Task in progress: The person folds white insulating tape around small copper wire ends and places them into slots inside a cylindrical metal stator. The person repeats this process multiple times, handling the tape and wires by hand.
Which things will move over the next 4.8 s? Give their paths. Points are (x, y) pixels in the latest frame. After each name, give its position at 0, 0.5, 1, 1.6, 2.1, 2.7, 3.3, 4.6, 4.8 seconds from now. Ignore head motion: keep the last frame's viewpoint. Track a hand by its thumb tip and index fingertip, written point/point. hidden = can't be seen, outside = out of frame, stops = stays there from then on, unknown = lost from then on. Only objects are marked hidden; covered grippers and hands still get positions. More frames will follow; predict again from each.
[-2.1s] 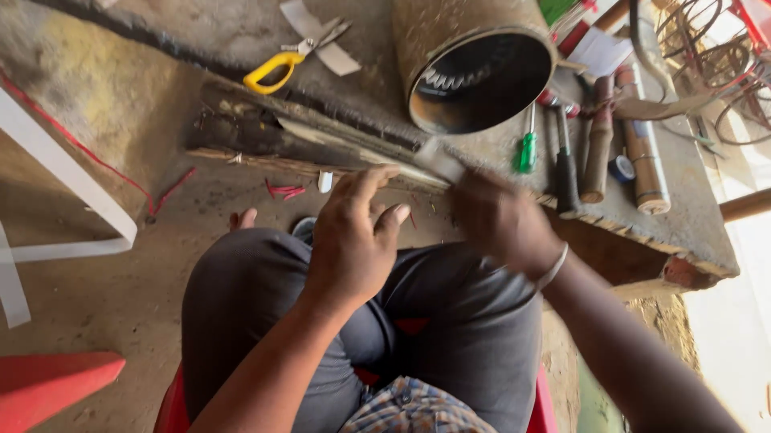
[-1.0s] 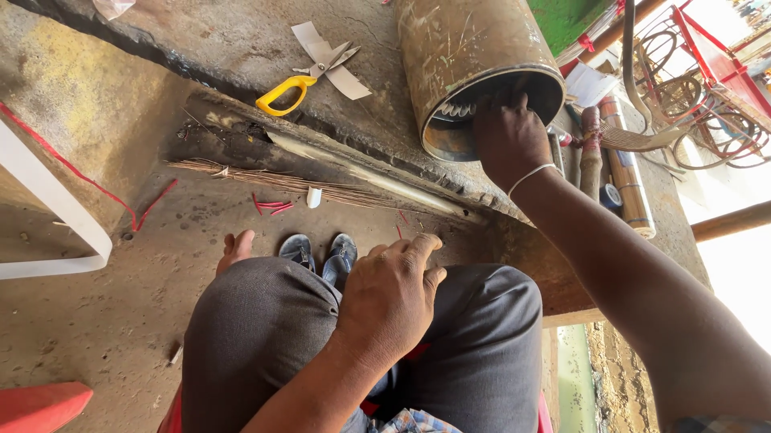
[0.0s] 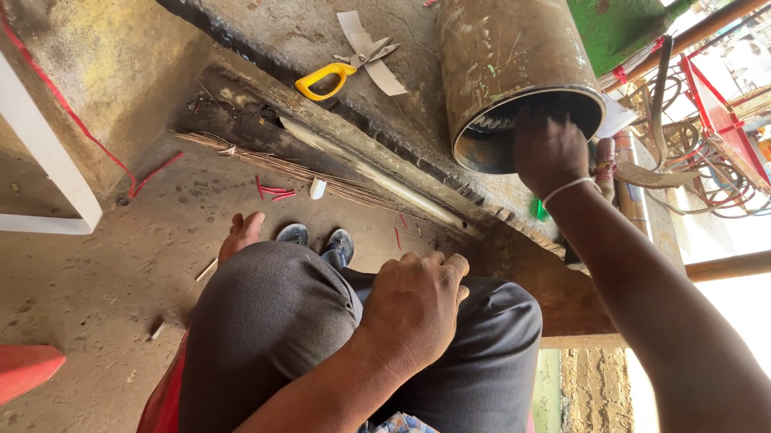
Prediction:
left hand: (466, 294)/(454, 272) (464, 296)/(451, 278) (465, 301)/(450, 280) (449, 298)/(440, 281) (443, 291)/(437, 273) (442, 293)/(435, 268) (435, 208)/(430, 189) (517, 166)/(530, 160) (500, 119)/(502, 130)
right hand: (522, 124)/(527, 119) (535, 125)/(528, 120) (529, 130)/(526, 125) (510, 176)/(528, 152) (504, 169)/(530, 147) (510, 169)/(533, 147) (486, 243)/(502, 218) (512, 233)/(503, 230) (517, 230)/(512, 224)

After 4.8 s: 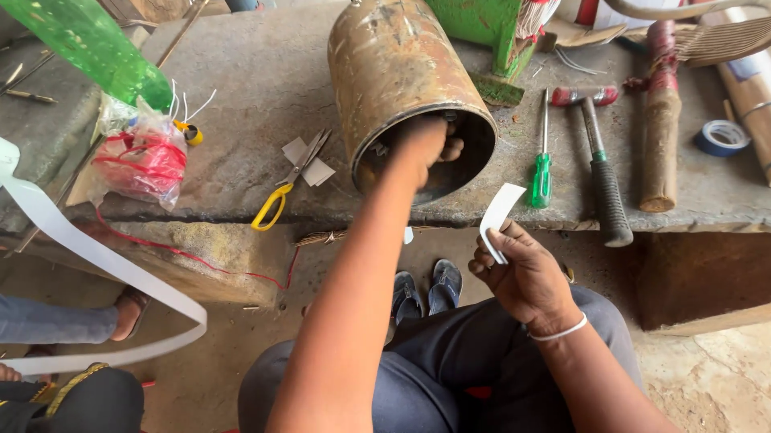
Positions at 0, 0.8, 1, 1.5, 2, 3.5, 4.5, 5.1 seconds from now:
white insulating strip: (494, 216) (475, 229) (447, 257) (457, 361) (455, 366) (454, 360) (445, 358) (454, 360)
left hand: (447, 119)/(458, 124) (431, 145)/(432, 131) (432, 253)/(422, 223) (442, 326)/(441, 317) (447, 327)/(444, 314) (452, 327)/(448, 315) (447, 328)/(449, 325) (445, 325)/(451, 325)
right hand: (495, 232)/(489, 227) (476, 237)/(470, 236) (451, 269)/(445, 260) (458, 326)/(453, 312) (462, 332)/(455, 311) (466, 321)/(461, 316) (467, 331)/(456, 326) (467, 329)/(458, 321)

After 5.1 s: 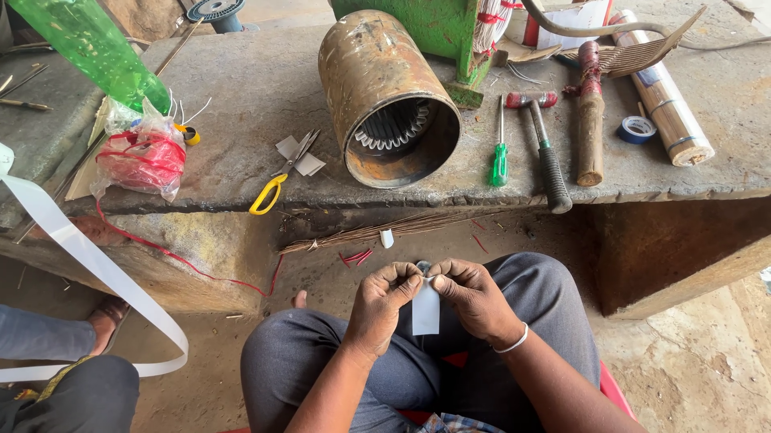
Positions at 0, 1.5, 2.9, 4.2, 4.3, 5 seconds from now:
white insulating strip: (425, 308) (426, 312) (423, 298) (419, 304) (419, 308) (416, 293)
left hand: (417, 277)/(422, 277) (407, 293)/(410, 288) (417, 293)/(412, 294) (417, 291)/(410, 290) (417, 292)/(410, 292) (407, 291)/(405, 291)
right hand: (436, 281)/(429, 277) (444, 294)/(439, 292) (433, 288)/(434, 285) (428, 294)/(432, 291) stops

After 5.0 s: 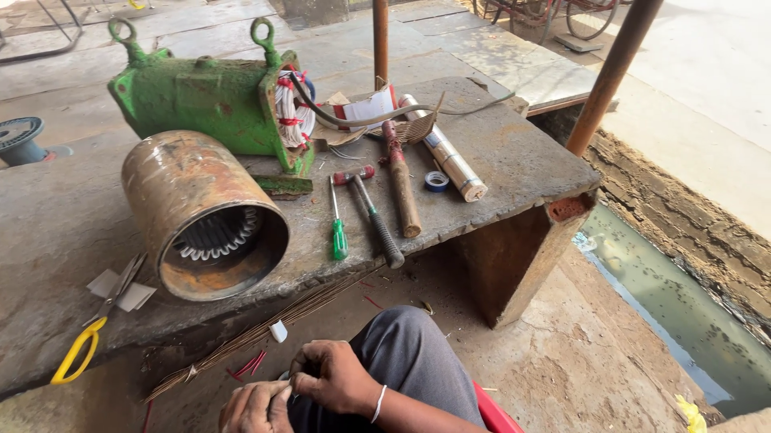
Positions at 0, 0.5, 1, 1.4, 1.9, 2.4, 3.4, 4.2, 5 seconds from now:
white insulating strip: (289, 385) (290, 395) (287, 399) (289, 400) (290, 391) (282, 373) (291, 417) (288, 415) (298, 422)

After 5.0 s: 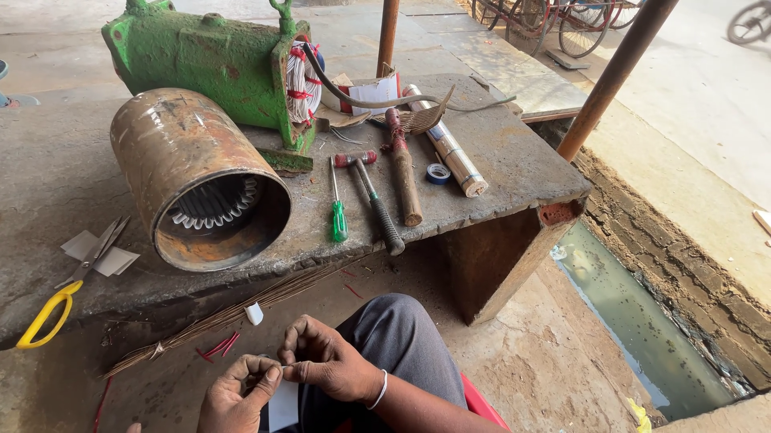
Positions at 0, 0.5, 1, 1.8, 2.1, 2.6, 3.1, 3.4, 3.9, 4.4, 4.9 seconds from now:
white insulating strip: (283, 403) (277, 400) (280, 407) (268, 405) (265, 354) (279, 363) (276, 368) (266, 371) (276, 368) (278, 367) (282, 365)
left hand: (275, 368)/(277, 374) (267, 367)/(270, 372) (273, 373)/(274, 379) (265, 370)/(267, 375) (278, 369)/(269, 366) (282, 362)/(272, 362) (273, 361)/(265, 362) (263, 368)/(255, 367) (265, 371)/(259, 358) (266, 378)/(262, 371) (244, 375)/(239, 373)
right hand: (287, 372)/(288, 348) (280, 369)/(292, 348) (286, 379)/(285, 352) (281, 381)/(285, 358) (288, 349)/(278, 363) (283, 359)/(283, 355) (284, 363)/(284, 362) (286, 366)/(276, 350) (283, 369)/(287, 354) (284, 374)/(285, 366) (287, 358)/(294, 351)

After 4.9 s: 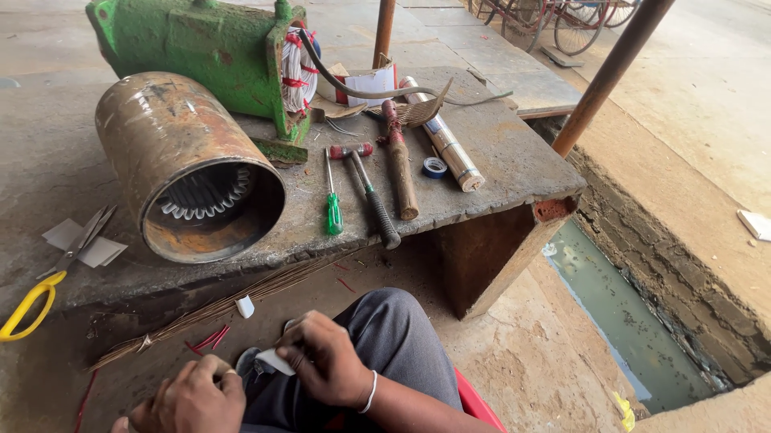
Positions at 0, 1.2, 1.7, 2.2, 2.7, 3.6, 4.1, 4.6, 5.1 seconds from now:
white insulating strip: (275, 361) (258, 356) (263, 350) (265, 367) (268, 361) (208, 327) (185, 219) (179, 215) (174, 214)
left hand: (237, 370)/(232, 368) (248, 361)/(238, 355) (235, 361)/(236, 352) (243, 370)/(244, 361) (258, 354)/(255, 348) (189, 336)/(197, 321) (196, 337)/(215, 325) (206, 340)/(225, 331) (209, 345)/(231, 338)
right hand: (280, 354)/(287, 347) (287, 336)/(284, 329) (284, 335)/(286, 304) (263, 390)/(253, 348) (267, 377)/(261, 351) (238, 351)/(207, 317) (186, 230)/(182, 202) (182, 227)/(176, 201) (176, 230)/(174, 201)

